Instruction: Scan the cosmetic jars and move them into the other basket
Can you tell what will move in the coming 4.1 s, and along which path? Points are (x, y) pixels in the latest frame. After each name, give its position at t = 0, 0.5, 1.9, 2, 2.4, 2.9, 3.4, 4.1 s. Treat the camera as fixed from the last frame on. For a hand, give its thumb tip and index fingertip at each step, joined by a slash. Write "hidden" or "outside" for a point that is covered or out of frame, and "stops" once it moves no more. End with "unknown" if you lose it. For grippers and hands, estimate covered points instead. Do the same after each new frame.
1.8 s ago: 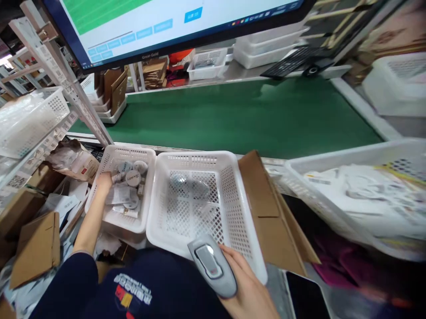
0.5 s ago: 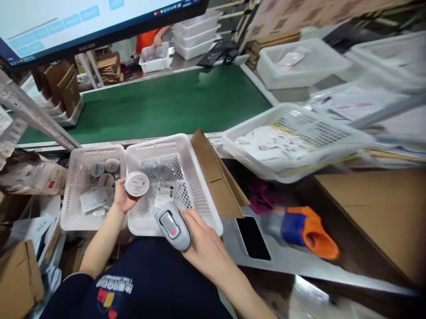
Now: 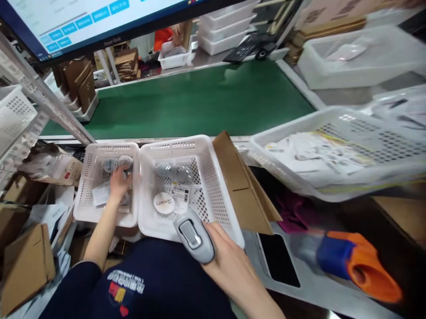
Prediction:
gray barcode scanner: (194, 237) (189, 234) (190, 218) (196, 221) (221, 230) (181, 218) (228, 242) (189, 236)
pale round cosmetic jar: (126, 180) (119, 170) hidden hidden (162, 179) stops
teal-labeled cosmetic jar: (110, 165) (110, 165) (167, 184) (169, 186) (179, 192) stops
pale round cosmetic jar: (125, 163) (125, 163) (125, 163) (125, 163) (125, 166) (151, 163) (183, 165) (183, 165)
flat clear plastic packet: (101, 195) (101, 195) (101, 195) (101, 195) (101, 195) (101, 195) (101, 195) (137, 196)
left hand: (130, 177)/(127, 169) (114, 165)/(116, 164) (152, 173)/(161, 174) unknown
right hand: (204, 247)/(191, 224) (199, 243)/(187, 218) (199, 233)/(191, 205) (204, 234)/(198, 209) (218, 238)/(216, 224) (195, 231)/(186, 200) (231, 251)/(224, 229) (203, 247)/(188, 218)

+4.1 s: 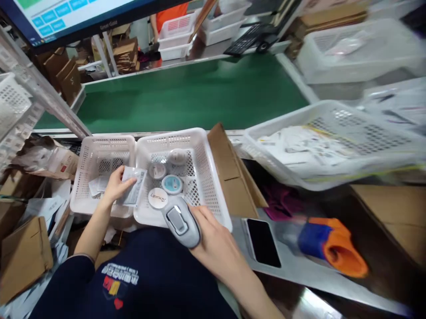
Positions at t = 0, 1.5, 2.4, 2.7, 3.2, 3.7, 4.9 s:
gray barcode scanner: (181, 222) (218, 224) (204, 215) (206, 221) (185, 221) (182, 215) (177, 225)
flat clear plastic packet: (132, 186) (158, 198) stops
flat clear plastic packet: (95, 187) (98, 186) (159, 180) stops
cosmetic jar with lettered white lid: hidden (117, 189) (117, 189) (117, 189) (130, 178) (161, 182) (188, 174)
teal-labeled cosmetic jar: hidden hidden (100, 191) (100, 191) (100, 191) (100, 191) (124, 179)
left hand: (135, 178)/(128, 177) (115, 178)/(114, 168) (147, 180)/(145, 172) (118, 194)/(115, 178) (133, 182)/(127, 168) (151, 173)/(164, 176) (128, 187)/(118, 172)
right hand: (194, 232)/(181, 205) (213, 226)/(213, 217) (204, 222)/(199, 205) (204, 225)/(201, 212) (194, 228)/(183, 206) (192, 226)/(184, 198) (188, 231)/(175, 204)

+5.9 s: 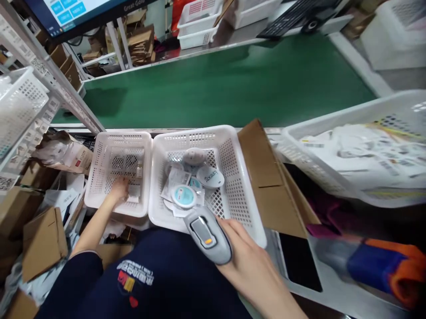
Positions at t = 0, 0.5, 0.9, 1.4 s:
gray barcode scanner: (208, 236) (199, 231) (191, 226) hidden
clear packet with white label: (132, 192) (131, 170) (179, 180) (172, 179)
left hand: (125, 191)/(128, 186) (129, 171)/(126, 169) (177, 179)/(173, 173) (166, 175)/(164, 168)
right hand: (220, 244)/(204, 212) (216, 242)/(198, 210) (214, 242)/(196, 207) unknown

